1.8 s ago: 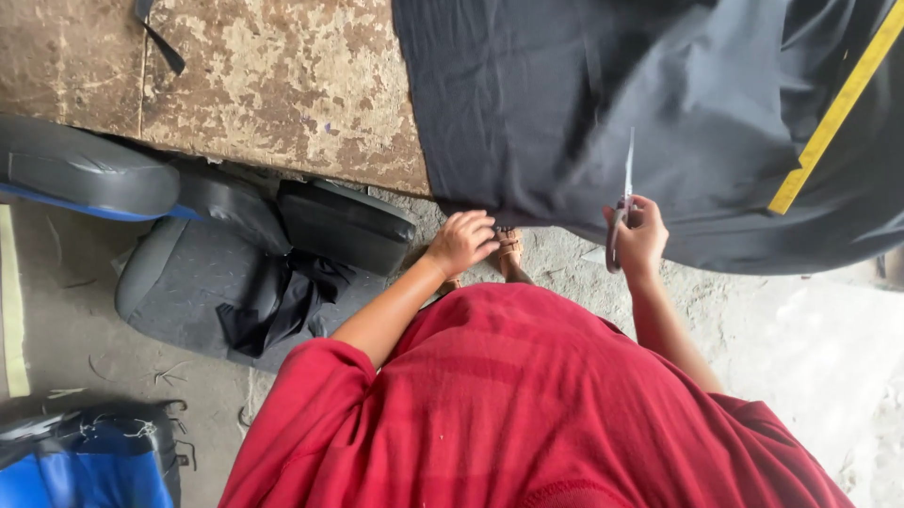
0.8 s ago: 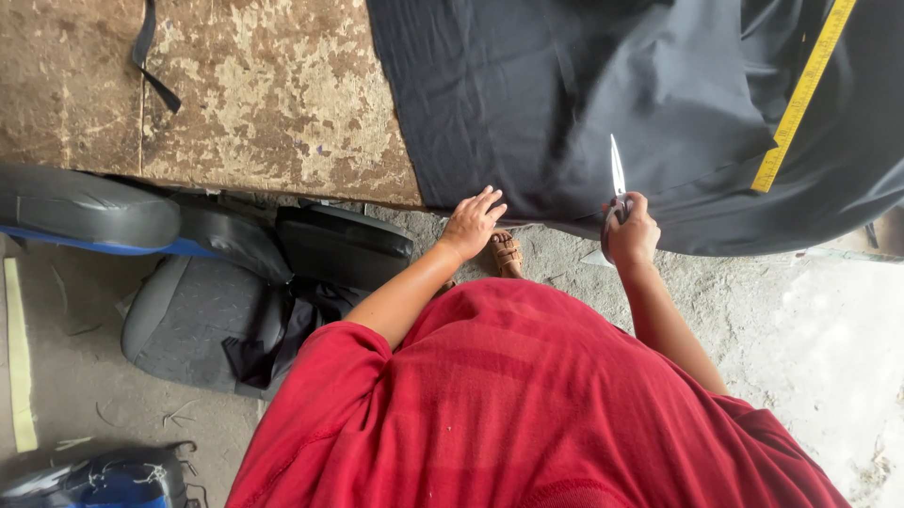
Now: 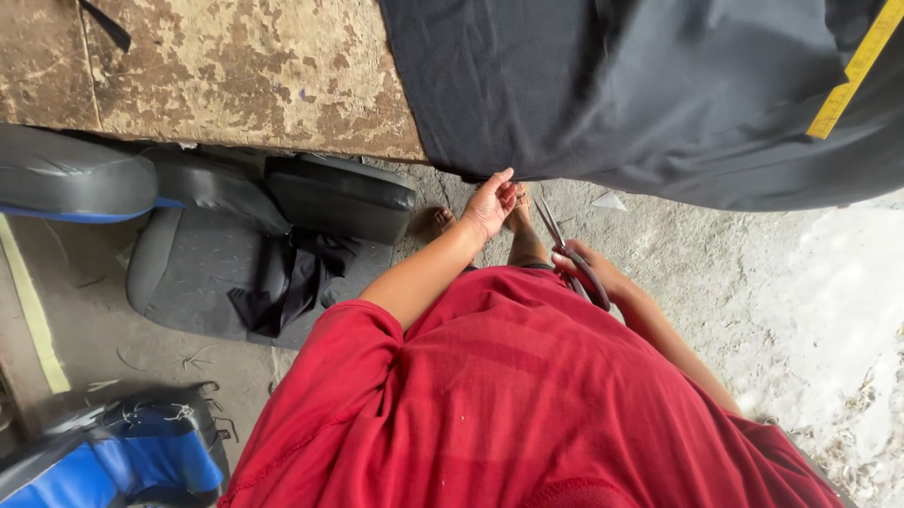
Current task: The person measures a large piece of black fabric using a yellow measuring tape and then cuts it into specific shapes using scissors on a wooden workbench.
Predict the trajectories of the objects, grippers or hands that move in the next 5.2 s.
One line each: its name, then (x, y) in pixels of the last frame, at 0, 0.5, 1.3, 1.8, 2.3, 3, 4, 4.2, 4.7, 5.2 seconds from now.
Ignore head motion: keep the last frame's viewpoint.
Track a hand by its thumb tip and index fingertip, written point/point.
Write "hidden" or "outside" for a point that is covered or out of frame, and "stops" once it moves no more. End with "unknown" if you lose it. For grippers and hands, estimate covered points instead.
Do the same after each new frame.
scissors with dark handles: (565, 250) (553, 238) (534, 222) (540, 225) (532, 202) (515, 147) (486, 68) (488, 57) (472, 9) outside
large black fabric sheet: (636, 92) (626, 93) (627, 91) (628, 89) (627, 84) (629, 65) (656, 20) (660, 10) outside outside
black fabric strip: hidden hidden hidden hidden hidden hidden (439, 102) (433, 96) (419, 71) (420, 49)
left hand: (512, 168)/(502, 178) (516, 170)/(503, 175) (517, 179)/(504, 185) (516, 179)/(504, 185) (517, 184)/(500, 189) (507, 188)/(491, 191) (493, 190)/(478, 196) (486, 190)/(473, 193) (477, 193)/(463, 196) (474, 199)/(462, 201)
right hand: (543, 255)/(550, 252) (531, 240)/(537, 245) (518, 221)/(524, 229) (525, 221)/(529, 235) (514, 198)/(520, 214) (494, 141)/(504, 160) (449, 60)/(464, 82) (458, 38)/(475, 66) outside/(459, 28) outside

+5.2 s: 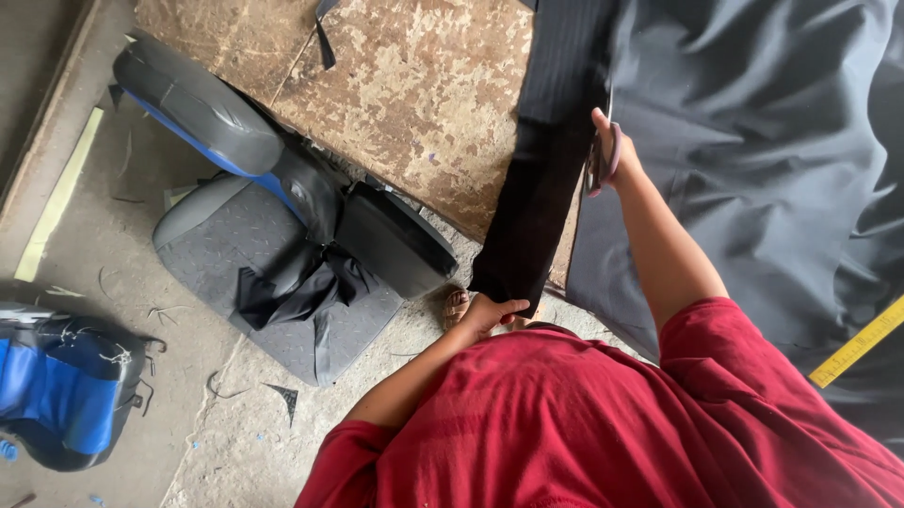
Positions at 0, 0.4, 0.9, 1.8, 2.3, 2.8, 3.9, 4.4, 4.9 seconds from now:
scissors with dark handles: (606, 135) (616, 106) (623, 73) (637, 4) outside (718, 80) (662, 362) (638, 361) (728, 402)
large black fabric sheet: (756, 190) (767, 162) (773, 130) (773, 72) (784, 47) (823, 160) (758, 294) (741, 233) (743, 277)
black fabric strip: (544, 176) (552, 156) (554, 136) (554, 112) (553, 108) (382, 183) (501, 179) (504, 178) (484, 165)
left hand: (531, 304)/(516, 300) (529, 300)/(509, 290) (532, 294)/(500, 278) (521, 285)/(494, 264) (506, 295)/(485, 275) (289, 290)/(248, 270) (634, 326)/(648, 303) (625, 312)/(618, 312) (552, 288)/(535, 280)
right hand: (591, 111)/(588, 140) (602, 83)/(598, 117) (610, 44)/(604, 83) outside/(614, 13) outside (695, 85)/(703, 95) (652, 358)/(646, 366) (628, 356)/(624, 363) (705, 404)/(709, 387)

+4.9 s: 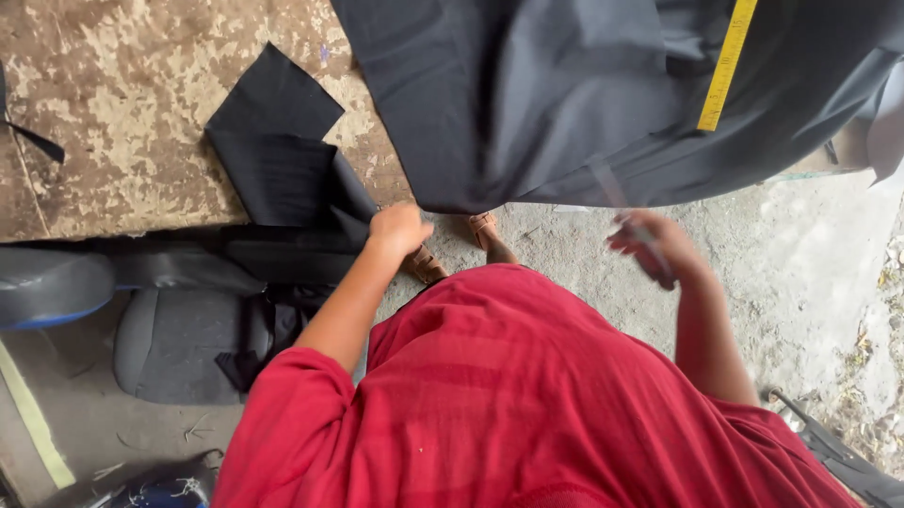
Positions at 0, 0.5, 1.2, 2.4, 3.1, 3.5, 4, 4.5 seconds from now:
scissors with dark handles: (631, 226) (674, 76) (684, 172) (512, 262) (506, 238) (494, 211) (484, 181) (468, 134)
large black fabric sheet: (579, 99) (570, 99) (561, 119) (560, 148) (562, 137) (561, 127) (558, 112) (564, 95)
black fabric strip: (282, 162) (289, 177) (306, 183) (337, 192) (333, 188) (329, 186) (325, 190) (323, 183)
left hand: (434, 224)/(416, 227) (430, 211)/(427, 215) (426, 252)/(411, 253) (494, 234)/(481, 227) (496, 236)/(483, 230) (490, 236)/(478, 231) (480, 238)/(468, 229) (477, 245)/(465, 236)
right hand: (612, 241)/(612, 221) (663, 95)/(677, 77) (659, 178)/(682, 172) (499, 265)/(502, 270) (490, 235)/(496, 247) (477, 209)/(484, 225) (467, 174)/(473, 190) (437, 130)/(452, 149)

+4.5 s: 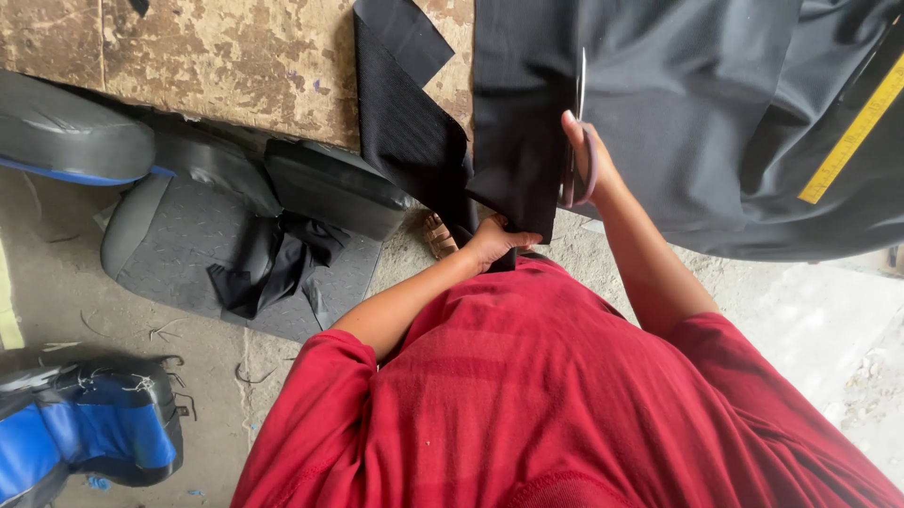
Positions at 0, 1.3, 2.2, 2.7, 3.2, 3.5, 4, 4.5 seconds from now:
scissors with dark handles: (581, 127) (580, 19) outside outside outside outside outside outside
large black fabric sheet: (692, 120) (722, 84) (727, 29) outside outside outside outside outside
black fabric strip: (410, 130) (402, 123) (396, 111) (390, 112) (382, 107) (383, 108) (384, 116) (359, 77)
black fabric strip: (520, 141) (513, 102) (509, 69) (507, 48) (500, 32) (501, 22) (502, 37) (246, 300)
left hand: (544, 241)/(531, 227) (517, 245)/(509, 228) (499, 253)/(495, 233) (483, 254)/(479, 237) (474, 256)/(471, 239) (475, 257)/(470, 240) (470, 269)/(460, 256) (189, 455)/(136, 490)
right hand: (556, 114)/(553, 137) outside/(561, 30) outside outside outside outside outside outside

